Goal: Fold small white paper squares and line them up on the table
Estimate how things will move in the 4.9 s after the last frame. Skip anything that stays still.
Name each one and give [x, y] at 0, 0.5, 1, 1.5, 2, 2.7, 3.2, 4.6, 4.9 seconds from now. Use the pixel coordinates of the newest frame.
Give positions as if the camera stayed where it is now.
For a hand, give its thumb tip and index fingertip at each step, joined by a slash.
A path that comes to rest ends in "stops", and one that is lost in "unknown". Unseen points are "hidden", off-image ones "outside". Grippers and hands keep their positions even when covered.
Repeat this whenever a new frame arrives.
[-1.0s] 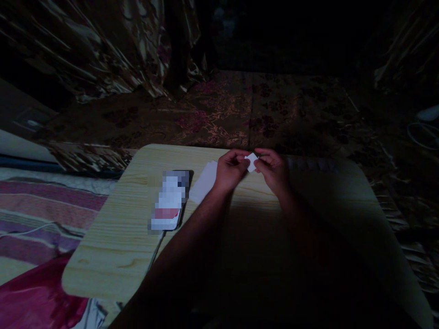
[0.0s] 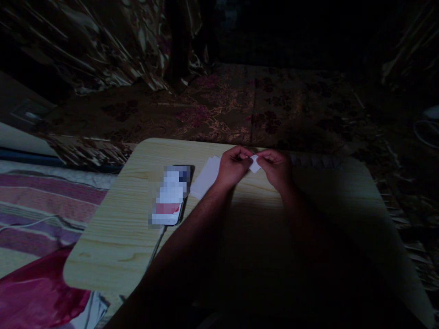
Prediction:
left hand: [254, 160]/[253, 157] [253, 159]/[251, 157] [257, 158]/[251, 156] [256, 158]/[251, 154] [256, 157]/[250, 148] [254, 156]/[249, 146] [255, 158]/[250, 148] [262, 161]/[254, 162] [261, 159]/[254, 160]

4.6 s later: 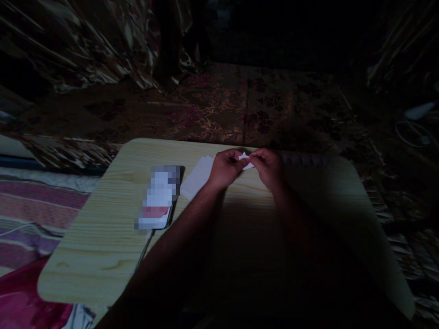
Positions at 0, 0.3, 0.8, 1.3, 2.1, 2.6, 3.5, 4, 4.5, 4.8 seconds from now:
left hand: [253, 161]/[245, 162] [252, 159]/[245, 160] [251, 159]/[246, 160] [253, 159]/[246, 162] [247, 155]/[244, 158] [243, 152]/[240, 154] [245, 154]/[242, 157] [248, 157]/[245, 159] stops

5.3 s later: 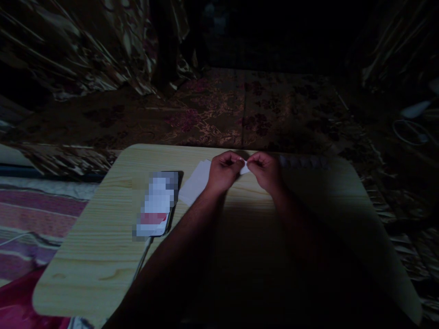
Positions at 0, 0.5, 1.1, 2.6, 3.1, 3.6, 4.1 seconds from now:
left hand: [246, 162]/[243, 163] [245, 160]/[242, 162] [247, 162]/[243, 162] [245, 161]/[237, 150] [246, 162]/[242, 156] [244, 160]/[244, 158] [243, 162]/[243, 159]
right hand: [247, 164]/[247, 164] [247, 163]/[246, 163] [249, 161]/[249, 162] [247, 163]/[250, 156] [249, 160]/[254, 155] [247, 160]/[249, 159] [246, 161]/[247, 160]

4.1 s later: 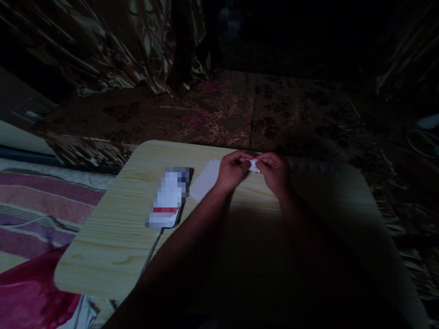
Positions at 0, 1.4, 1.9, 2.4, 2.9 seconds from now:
left hand: [253, 163]/[253, 160] [256, 164]/[250, 153] stops
right hand: [256, 162]/[257, 161] [258, 163]/[254, 162] [256, 163]/[258, 150] [256, 162]/[256, 161] [257, 161]/[256, 161]

